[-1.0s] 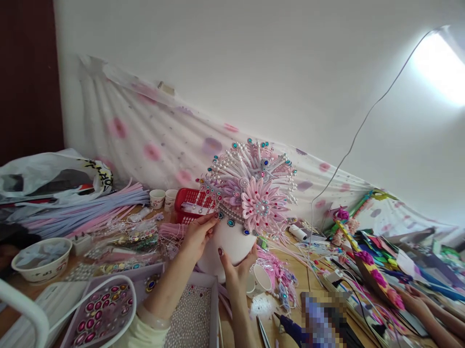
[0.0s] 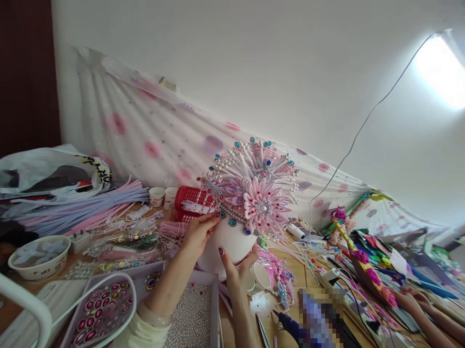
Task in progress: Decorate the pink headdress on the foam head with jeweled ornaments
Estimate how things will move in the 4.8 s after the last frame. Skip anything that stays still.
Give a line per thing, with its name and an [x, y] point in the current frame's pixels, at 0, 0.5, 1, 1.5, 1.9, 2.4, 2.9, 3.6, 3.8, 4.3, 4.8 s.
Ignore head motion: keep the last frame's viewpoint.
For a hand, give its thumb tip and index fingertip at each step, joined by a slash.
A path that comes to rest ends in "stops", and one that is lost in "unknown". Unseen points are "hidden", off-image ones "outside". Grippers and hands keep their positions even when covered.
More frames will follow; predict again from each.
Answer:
left hand: [225, 219]/[219, 213] [224, 219]/[218, 214] [224, 218]/[219, 214] [224, 218]/[219, 213] [224, 218]/[218, 213] [223, 218]/[217, 214] [214, 213]/[214, 215] [168, 206]/[166, 205] [147, 195]/[148, 196] [211, 232]/[206, 226] [223, 224]/[218, 216]

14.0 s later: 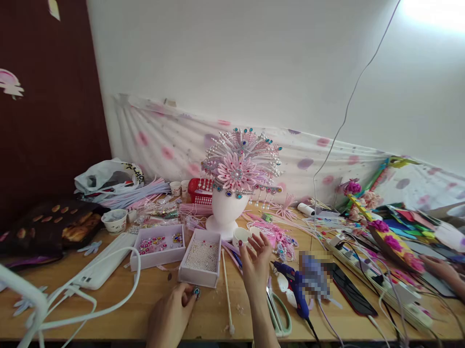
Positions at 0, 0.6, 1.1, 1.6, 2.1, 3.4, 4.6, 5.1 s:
teal oval jewel ornament: [196, 292] [220, 286] [231, 241] [225, 253] [224, 249] [214, 244] [212, 245] [218, 246]
blue hot glue gun: [294, 280] [294, 280] [294, 280] [294, 280] [294, 280] [305, 280] [260, 267] [275, 280]
left hand: [189, 294]/[193, 297] [219, 285]/[217, 282] [232, 241]/[227, 236] [224, 251]/[230, 240] [226, 244]/[225, 243] [215, 240]/[214, 241] [212, 245]/[210, 244] [218, 247]/[212, 244]
right hand: [244, 241]/[259, 233] [223, 284]/[218, 282] [282, 298]/[281, 309] [226, 250]/[227, 250] [278, 288]/[288, 320] [292, 272]/[284, 287] [252, 262]/[247, 277] [268, 276]/[265, 280]

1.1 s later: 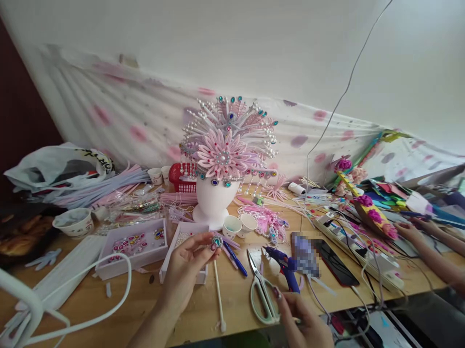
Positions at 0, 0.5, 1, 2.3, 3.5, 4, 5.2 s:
teal oval jewel ornament: [217, 242] [210, 258] [211, 249] [197, 246] [194, 249] [201, 249] [244, 232]
blue hot glue gun: [284, 264] [284, 264] [284, 264] [300, 273] [253, 267] [269, 277] [287, 266]
left hand: [218, 245]/[213, 235] [208, 257]/[216, 241] [211, 246]/[212, 241] [197, 243]/[198, 241] [194, 252]/[192, 249] [200, 253]/[195, 248] [244, 238]/[241, 236]
right hand: [277, 295]/[275, 302] [211, 256]/[212, 254] [272, 282]/[281, 312] [288, 269]/[278, 281] [243, 266]/[238, 278] [261, 276]/[258, 276] [250, 238]/[244, 233]

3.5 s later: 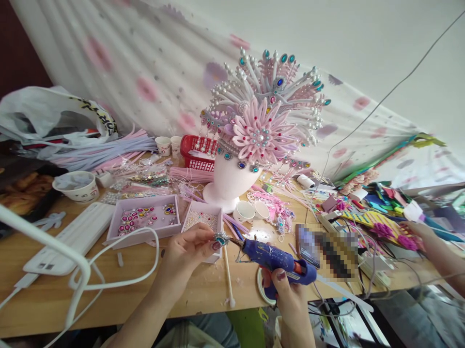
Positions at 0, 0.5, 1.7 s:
teal oval jewel ornament: [221, 239] [229, 240] [282, 230]
blue hot glue gun: [276, 261] [288, 270] [301, 260]
left hand: [222, 243]/[218, 238] [231, 246]/[220, 236] [283, 237]/[276, 232]
right hand: [274, 263]/[260, 269] [285, 272]/[275, 268] [294, 240]/[278, 229]

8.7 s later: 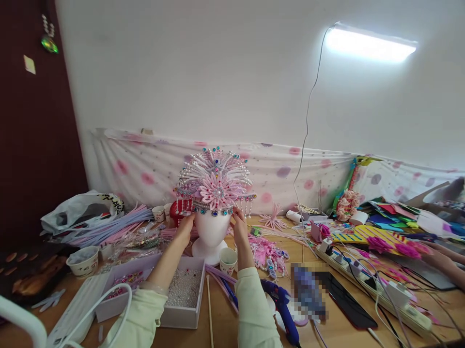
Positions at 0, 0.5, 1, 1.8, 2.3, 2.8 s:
left hand: [195, 208]/[194, 206] [191, 199]/[193, 198] [198, 203]/[195, 199] [194, 203]/[193, 201] [163, 219]/[167, 219] [155, 252]/[144, 266]
right hand: [232, 209]/[232, 207] [231, 205]/[231, 202] [229, 206]/[229, 201] [232, 207]/[232, 202] [239, 219]/[238, 218] [220, 243]/[218, 245]

